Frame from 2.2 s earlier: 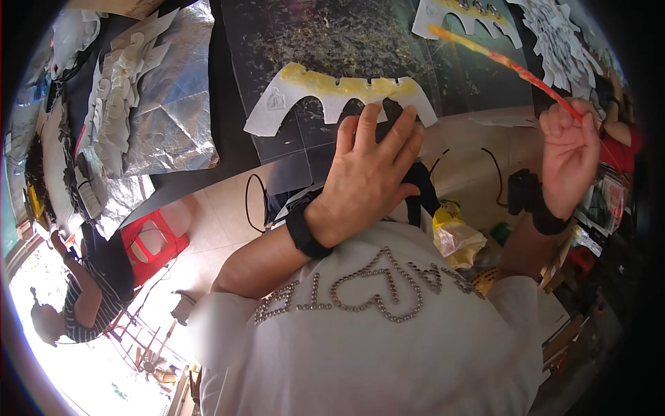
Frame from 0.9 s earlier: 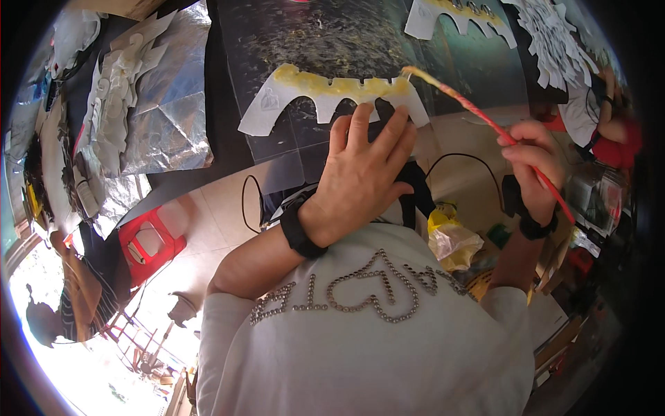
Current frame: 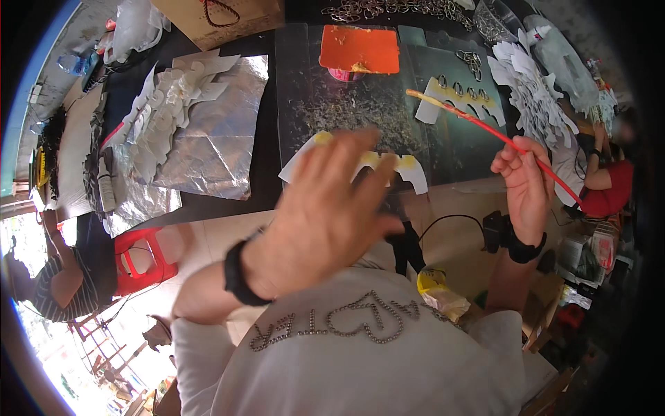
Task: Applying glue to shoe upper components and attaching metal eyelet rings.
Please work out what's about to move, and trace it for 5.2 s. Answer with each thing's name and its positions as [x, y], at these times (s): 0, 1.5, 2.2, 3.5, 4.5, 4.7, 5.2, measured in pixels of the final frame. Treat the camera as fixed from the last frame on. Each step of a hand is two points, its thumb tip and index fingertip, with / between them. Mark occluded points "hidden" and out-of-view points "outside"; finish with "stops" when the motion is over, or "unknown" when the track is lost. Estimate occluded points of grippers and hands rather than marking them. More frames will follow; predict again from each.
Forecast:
white notched shoe upper piece: [366, 162] [366, 162] [349, 167] stops
long red glue brush: [501, 136] [436, 60] stops
left hand: [381, 227]/[392, 161] [345, 61]/[335, 30] [301, 187]/[304, 165] [336, 219]/[326, 176] [344, 209]/[324, 167] [343, 211]/[322, 168] [331, 203]/[320, 165]
right hand: [532, 156]/[515, 137] [464, 62]/[467, 54] [489, 86]/[485, 75] [325, 143]/[327, 139] [329, 144]/[328, 140] [330, 143]/[329, 140] [323, 147]/[326, 142]

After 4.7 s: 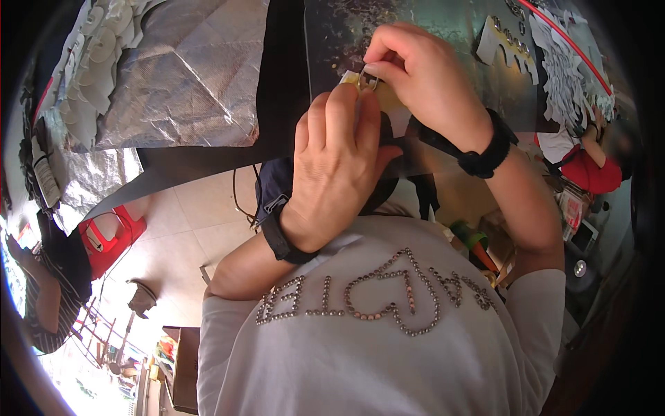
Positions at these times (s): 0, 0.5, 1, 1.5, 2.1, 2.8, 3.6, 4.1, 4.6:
oval metal eyelet ring: hidden hidden hidden hidden hidden hidden hidden [490, 76] [426, 89]
left hand: [385, 152]/[372, 95] [374, 141]/[372, 91] [381, 138]/[372, 86] [384, 148]/[369, 91] [381, 154]/[371, 94] [394, 169]/[386, 115] [389, 181]/[392, 146] [403, 192]/[415, 153] [408, 190]/[420, 152]
right hand: [379, 61]/[380, 57] [364, 64]/[372, 59] [517, 48]/[515, 48] [413, 77]/[410, 71] [384, 74]/[386, 73] [386, 73]/[385, 69] [512, 22]/[515, 18] [499, 73]/[485, 67] [421, 76]/[419, 71]

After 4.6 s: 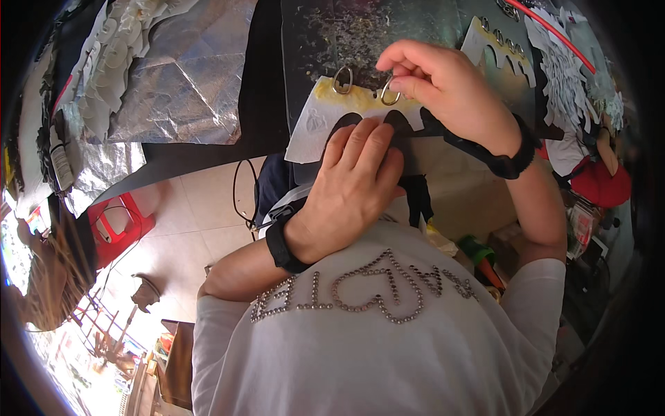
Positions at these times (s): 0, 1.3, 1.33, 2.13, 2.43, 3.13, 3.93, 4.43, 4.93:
oval metal eyelet ring: [392, 90] [375, 91] stops
left hand: [389, 195]/[398, 155] [394, 186]/[393, 124] [395, 186]/[393, 123] [398, 186]/[389, 113] [393, 179]/[384, 107] [404, 165]/[383, 96] [394, 185]/[381, 111] [403, 172]/[388, 101] [413, 197]/[420, 141]
right hand: [395, 80]/[393, 75] [377, 76]/[387, 73] [378, 76]/[387, 73] [385, 85]/[382, 76] [383, 82]/[376, 73] [429, 70]/[428, 66] outside outside [463, 50]/[449, 44]

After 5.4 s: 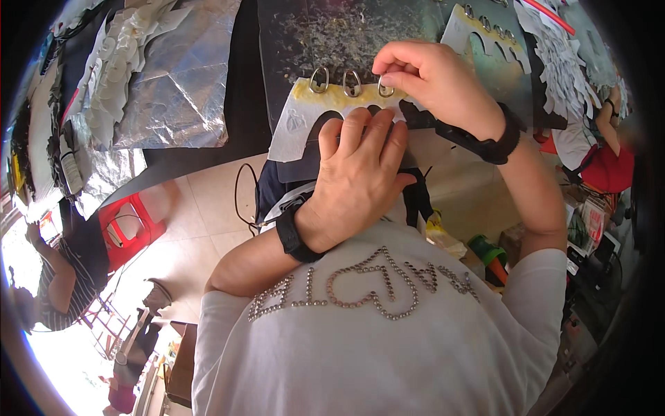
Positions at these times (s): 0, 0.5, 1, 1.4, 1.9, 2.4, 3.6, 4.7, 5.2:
oval metal eyelet ring: outside outside outside outside outside hidden [408, 81] stops
left hand: [401, 182]/[405, 126] [400, 181]/[404, 124] [394, 173]/[390, 109] [392, 171]/[387, 106] [402, 159]/[393, 98] [404, 163]/[392, 101] [424, 177]/[429, 122] [426, 170]/[421, 95] [429, 170]/[423, 97]
right hand: [385, 76]/[387, 71] [384, 75]/[391, 72] [378, 77]/[382, 78] [373, 81]/[376, 77] [381, 75]/[386, 72] outside [407, 69]/[413, 67] [399, 73]/[405, 69] [403, 70]/[406, 66]

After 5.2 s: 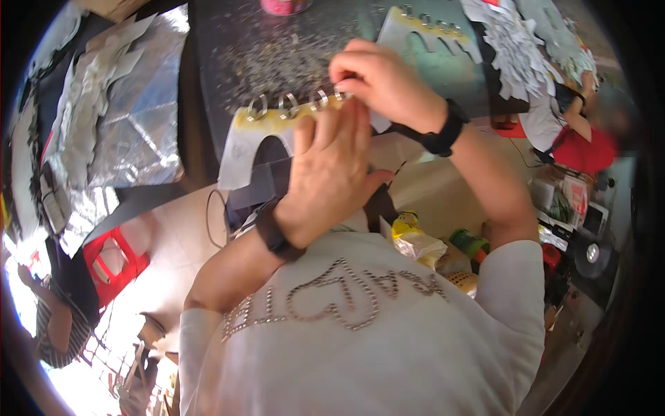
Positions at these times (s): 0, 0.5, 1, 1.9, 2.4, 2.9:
white notched shoe upper piece: [299, 116] [299, 116] [303, 120] [323, 113] [441, 81] [443, 86]
oval metal eyelet ring: [257, 107] [257, 107] [258, 104] [272, 105] [408, 59] [428, 68]
oval metal eyelet ring: [289, 105] [289, 105] [288, 102] [304, 102] [436, 66] [445, 73]
oval metal eyelet ring: [319, 101] [319, 101] [319, 97] [333, 99] [454, 67] [461, 76]
oval metal eyelet ring: [342, 96] [344, 93] [343, 91] [367, 92] [473, 68] [476, 77]
left hand: [380, 178]/[362, 108] [392, 192]/[403, 149] [261, 157]/[240, 116] [275, 155]/[278, 137] [412, 92]/[422, 81] [202, 131]/[180, 104]
right hand: [342, 83]/[344, 79] [345, 82]/[347, 77] [385, 100]/[383, 85] [378, 107]/[382, 89] [485, 84]/[484, 71] [477, 127]/[475, 122]

